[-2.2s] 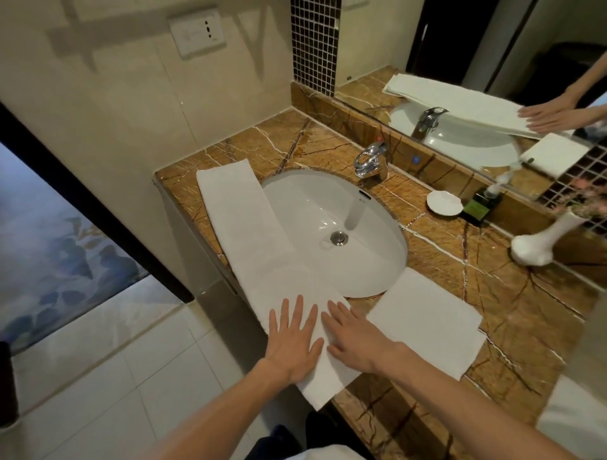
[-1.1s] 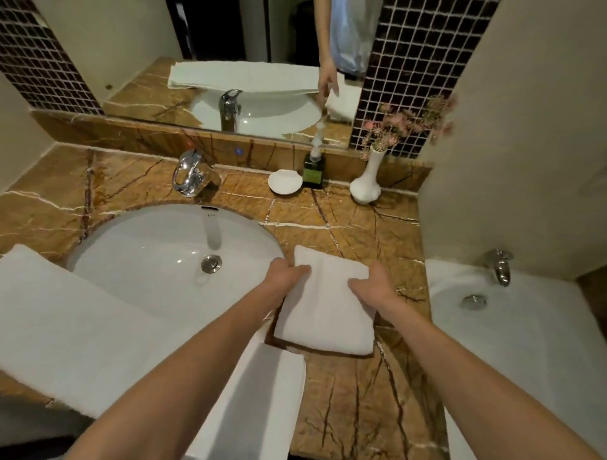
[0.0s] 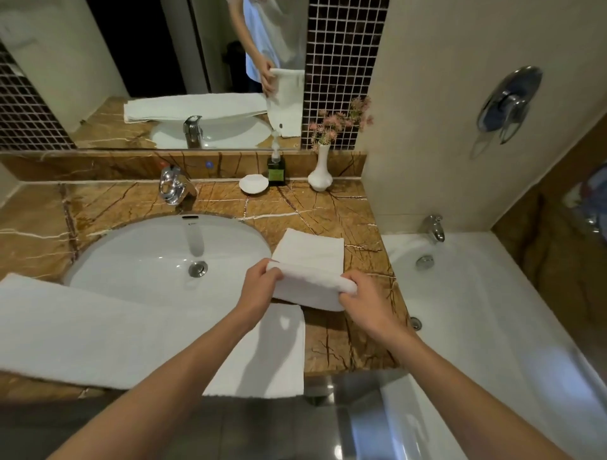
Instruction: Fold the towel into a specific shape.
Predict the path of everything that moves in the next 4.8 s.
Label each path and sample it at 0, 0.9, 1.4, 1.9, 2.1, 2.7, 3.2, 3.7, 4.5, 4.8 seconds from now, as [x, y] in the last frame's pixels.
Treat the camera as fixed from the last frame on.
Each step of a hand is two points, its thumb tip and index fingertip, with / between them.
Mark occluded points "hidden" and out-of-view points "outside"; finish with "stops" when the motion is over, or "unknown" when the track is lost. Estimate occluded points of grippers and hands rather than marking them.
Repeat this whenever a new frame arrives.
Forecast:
white hand towel: [309, 272] [304, 313] [305, 311] [310, 298] [312, 291] [300, 285] [301, 233] [317, 171] [324, 231] [319, 230]
left hand: [279, 273]/[280, 276] [278, 358]/[276, 346] [286, 295]/[283, 279] [298, 250]/[288, 253] [300, 240]/[293, 246] [272, 218]/[286, 215] [261, 166]/[254, 158] [265, 104]/[265, 83] [269, 127]/[264, 128] [257, 124]/[251, 127]
right hand: [342, 293]/[334, 284] [321, 370]/[317, 354] [327, 305]/[334, 276] [331, 264]/[336, 259] [335, 254]/[334, 254] [326, 218]/[327, 226] [322, 157]/[323, 150] [338, 108]/[342, 86] [348, 126]/[353, 118] [341, 120]/[339, 118]

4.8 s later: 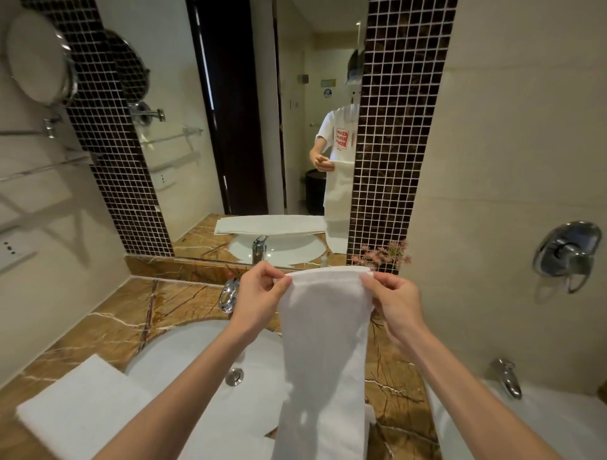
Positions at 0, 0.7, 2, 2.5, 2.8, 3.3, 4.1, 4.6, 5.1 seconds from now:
white hand towel: [324, 384] [191, 403] [67, 392] [85, 402] [87, 406] [85, 408] [91, 415] [111, 415] [123, 413]
left hand: [289, 277]/[285, 280] [23, 341]/[27, 334] outside [20, 394]/[26, 393] [26, 404]/[32, 407] [34, 404]/[16, 401] [68, 403]/[60, 387] [96, 428]/[90, 416] [114, 430]/[105, 421]
right hand: [360, 277]/[360, 274] [152, 252]/[149, 271] [53, 333]/[60, 338] [76, 350]/[82, 353] [81, 354]/[82, 358] [73, 358]/[75, 358] [86, 387]/[90, 371] [142, 406]/[154, 415] [175, 427]/[180, 424]

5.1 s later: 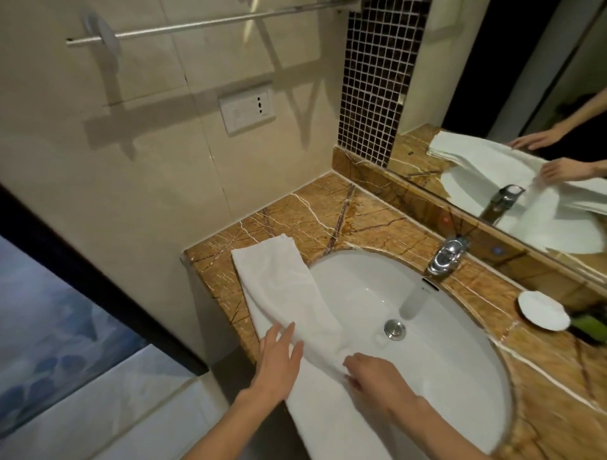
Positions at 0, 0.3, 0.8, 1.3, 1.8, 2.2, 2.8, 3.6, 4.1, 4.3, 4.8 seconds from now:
white hand towel: [308, 324] [309, 333] [312, 342] [321, 339] [328, 360] [322, 368] [341, 412] [351, 423] [361, 419] [363, 418] [365, 427]
left hand: [299, 339]/[292, 319] [311, 348]/[290, 326] [315, 364]/[310, 350] [314, 359]/[312, 351] [344, 408]/[343, 410] [334, 404]/[332, 402] outside outside outside outside outside
right hand: [349, 376]/[353, 374] [355, 382]/[347, 375] [377, 434]/[362, 415] [398, 393]/[380, 366] [368, 452]/[356, 419] [451, 451]/[436, 428] outside outside outside/[447, 452] outside outside

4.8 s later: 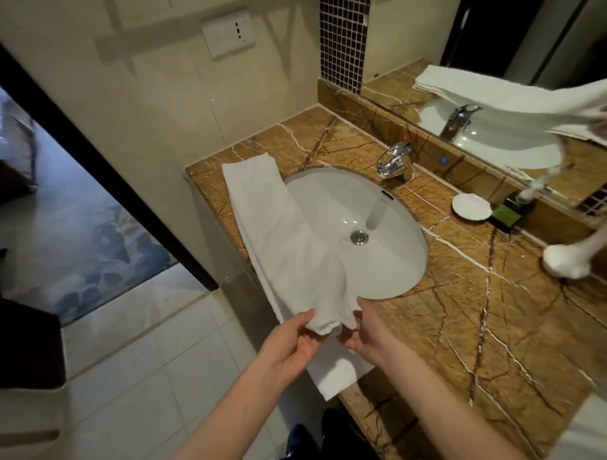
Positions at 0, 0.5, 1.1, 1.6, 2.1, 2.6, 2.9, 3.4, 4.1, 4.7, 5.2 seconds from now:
white hand towel: [287, 247] [287, 246] [292, 264] [293, 266] [298, 267] [298, 269] [299, 271] [297, 270] [297, 267] [286, 253] [287, 239]
left hand: [319, 312]/[327, 307] [308, 316]/[319, 311] [316, 361]/[305, 348] [333, 375]/[318, 371] [323, 380]/[316, 372] [323, 383]/[316, 377] [322, 388]/[316, 380] [309, 330]/[300, 299] [295, 292]/[286, 269] [264, 249]/[257, 237] [263, 243]/[261, 226]
right hand: [353, 299]/[343, 313] [335, 301]/[321, 307] [377, 311]/[387, 319] [379, 315]/[380, 329] [383, 314]/[390, 327] [384, 317]/[393, 329] [383, 330]/[385, 341] [351, 325]/[349, 298] [320, 293]/[321, 285] [306, 243]/[313, 245] [304, 229]/[308, 219]

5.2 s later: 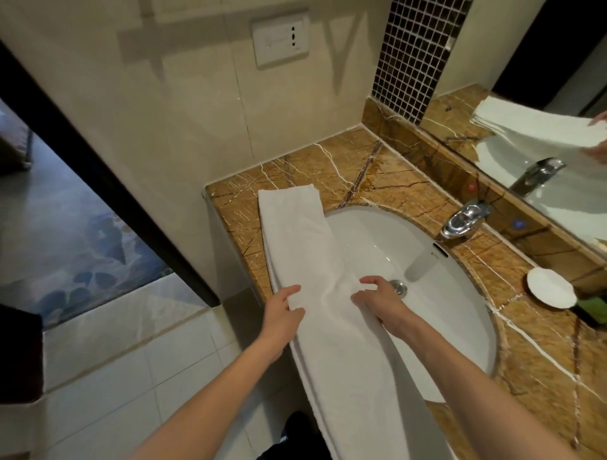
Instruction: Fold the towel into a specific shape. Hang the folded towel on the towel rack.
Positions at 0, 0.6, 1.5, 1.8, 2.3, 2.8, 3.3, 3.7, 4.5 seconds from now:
white hand towel: [332, 308] [326, 281] [259, 68] outside outside outside outside outside outside
left hand: [302, 311]/[300, 286] [273, 232]/[274, 202] outside unknown
right hand: [354, 298]/[358, 284] [354, 217]/[343, 201] outside unknown

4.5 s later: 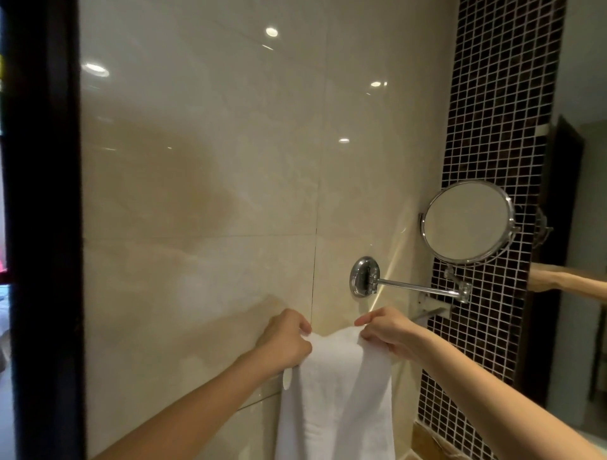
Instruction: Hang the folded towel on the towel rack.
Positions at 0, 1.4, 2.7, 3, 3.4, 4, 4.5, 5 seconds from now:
white hand towel: [338, 398] [343, 424] [371, 407] [380, 402] [386, 403] [374, 400] stops
left hand: [304, 342]/[309, 326] [326, 350]/[317, 351] [364, 338]/[358, 332] [367, 338]/[366, 339] [393, 397]/[395, 373] outside outside outside
right hand: [367, 335]/[356, 327] [354, 374]/[339, 328] [387, 359]/[371, 321] [391, 355]/[375, 321] [387, 352]/[375, 324] [383, 352]/[367, 337] [377, 342]/[375, 347] [383, 349]/[369, 338]

